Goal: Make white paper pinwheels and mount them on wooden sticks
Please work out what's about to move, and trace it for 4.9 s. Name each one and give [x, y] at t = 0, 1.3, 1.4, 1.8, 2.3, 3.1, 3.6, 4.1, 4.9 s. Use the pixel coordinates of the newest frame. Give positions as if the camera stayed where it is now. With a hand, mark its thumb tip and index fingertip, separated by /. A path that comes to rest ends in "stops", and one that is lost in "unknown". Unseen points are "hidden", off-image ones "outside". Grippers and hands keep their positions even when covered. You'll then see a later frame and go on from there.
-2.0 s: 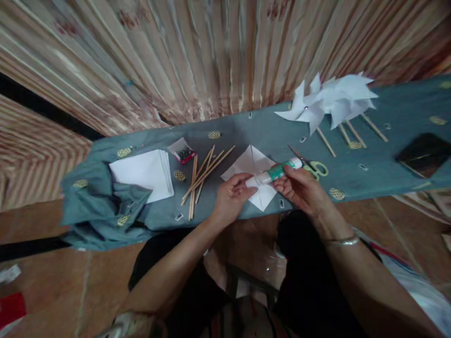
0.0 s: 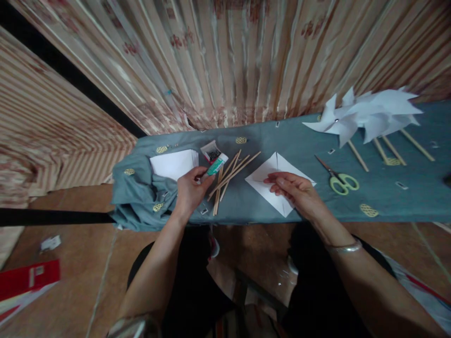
green and white glue stick: [214, 168] [209, 179] stops
left hand: [214, 175]/[210, 173] [274, 204]/[278, 200] [274, 203]/[277, 202] [275, 192]/[276, 193] [273, 190]/[273, 193] [273, 190]/[272, 192] [272, 190]/[272, 193] [278, 194]/[279, 191] [263, 189]/[271, 189]
right hand: [276, 180]/[270, 177] [301, 195]/[287, 191] [302, 196]/[287, 191] [294, 195]/[288, 188] [292, 189]/[287, 186] [290, 195]/[279, 180] [288, 192]/[277, 180] [281, 193]/[272, 181] [307, 184]/[301, 175]

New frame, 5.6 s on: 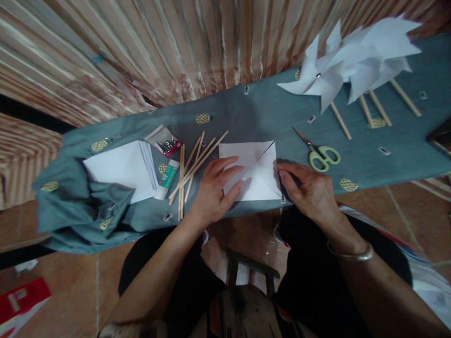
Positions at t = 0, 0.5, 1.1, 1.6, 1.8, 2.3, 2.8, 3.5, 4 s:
green and white glue stick: [168, 179] [168, 179] [168, 179] [169, 175] [166, 174] [242, 195] [263, 164] [253, 170] [255, 172]
white glue stick cap: [161, 192] [161, 192] [161, 192] [185, 199] [196, 203] [228, 212] [244, 159] [233, 166] [237, 171]
left hand: [238, 183]/[244, 171] [230, 179]/[234, 178] [237, 174]/[239, 175] [172, 180]/[167, 172] [170, 181]/[165, 177] [245, 193]/[251, 195] [249, 178]/[244, 166] [253, 174]/[248, 160] [257, 180]/[253, 164]
right hand: [283, 174]/[274, 168] [282, 173]/[273, 167] [284, 173]/[276, 165] [281, 172]/[274, 164] [278, 170]/[267, 163] [252, 179]/[246, 170] [281, 165]/[278, 160] [267, 178]/[264, 172] [269, 174]/[263, 173]

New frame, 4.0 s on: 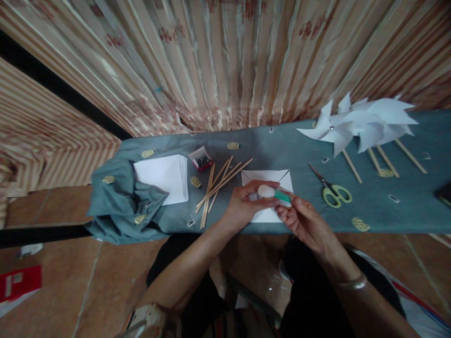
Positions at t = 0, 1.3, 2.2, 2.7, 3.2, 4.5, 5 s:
green and white glue stick: [280, 195] [283, 182] [283, 188] [292, 184] [286, 184] [293, 177] [300, 183]
white glue stick cap: [266, 192] hidden hidden hidden hidden hidden [253, 193]
left hand: [283, 201]/[279, 188] [260, 214]/[266, 202] [260, 213]/[263, 207] [260, 214]/[264, 205] [260, 214]/[265, 207] [261, 214]/[264, 209] [260, 201]/[263, 187]
right hand: [291, 198]/[284, 197] [278, 184]/[283, 184] [277, 190]/[281, 189] [288, 183]/[291, 188] [280, 188]/[286, 186] [289, 177]/[291, 178] [303, 181]/[302, 185]

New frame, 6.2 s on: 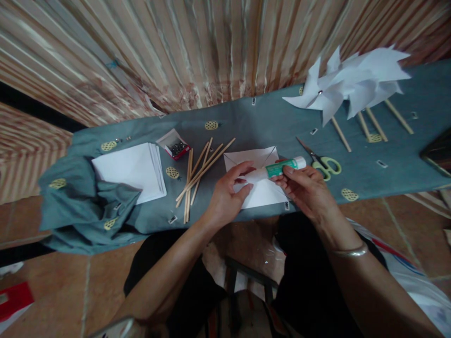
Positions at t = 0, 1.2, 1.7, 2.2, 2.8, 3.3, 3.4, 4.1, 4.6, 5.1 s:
green and white glue stick: [280, 169] [171, 171] [180, 177] stops
white glue stick cap: [254, 177] hidden [173, 192] stops
left hand: [252, 186]/[256, 164] [170, 181]/[167, 174] [218, 203]/[216, 185] [242, 211]/[248, 193] [250, 205]/[252, 200] [245, 204]/[253, 194] [247, 204]/[253, 195] [249, 184]/[248, 186] stops
right hand: [283, 169]/[281, 169] [272, 178]/[269, 170] [283, 175]/[280, 171] [270, 200]/[263, 191] [260, 207]/[257, 195] [275, 202]/[268, 196] [274, 202]/[267, 196] [268, 209]/[264, 194] [266, 200]/[261, 181] [263, 194]/[255, 176]

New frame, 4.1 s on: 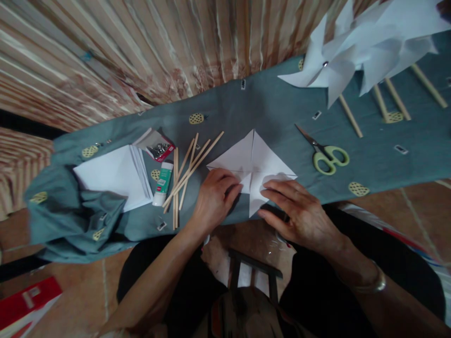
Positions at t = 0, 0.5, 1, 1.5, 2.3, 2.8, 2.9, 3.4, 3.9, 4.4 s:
left hand: [241, 185]/[239, 186] [241, 183]/[238, 186] [242, 183]/[238, 186] [241, 184]/[243, 181] [245, 192]/[246, 188] [224, 184]/[235, 177] [222, 184]/[235, 177] [228, 181]/[233, 170] [227, 181]/[234, 173] [229, 178]/[235, 170]
right hand: [262, 212]/[257, 195] [260, 201]/[253, 181] [256, 194]/[246, 175] [257, 190]/[240, 175] [273, 187]/[261, 164] [275, 194]/[265, 170] [274, 195]/[265, 173] [268, 196]/[257, 174] [260, 199]/[246, 180] [256, 199]/[244, 184]

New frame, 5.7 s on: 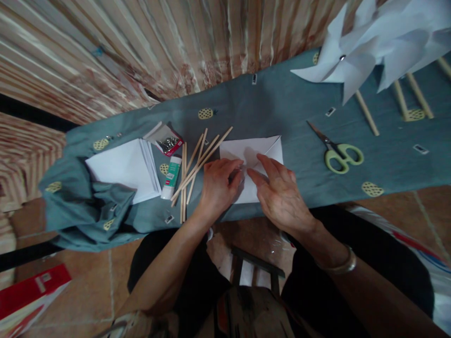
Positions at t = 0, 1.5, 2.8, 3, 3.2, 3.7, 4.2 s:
left hand: [240, 172]/[244, 164] [265, 201]/[262, 194] [256, 202]/[264, 195] [255, 199]/[263, 192] [254, 197]/[263, 191] stops
right hand: [260, 186]/[244, 170] [287, 175]/[279, 157] [267, 186]/[264, 186] [266, 184]/[263, 184] [265, 184]/[264, 182] [269, 184]/[262, 180] [270, 187]/[249, 177]

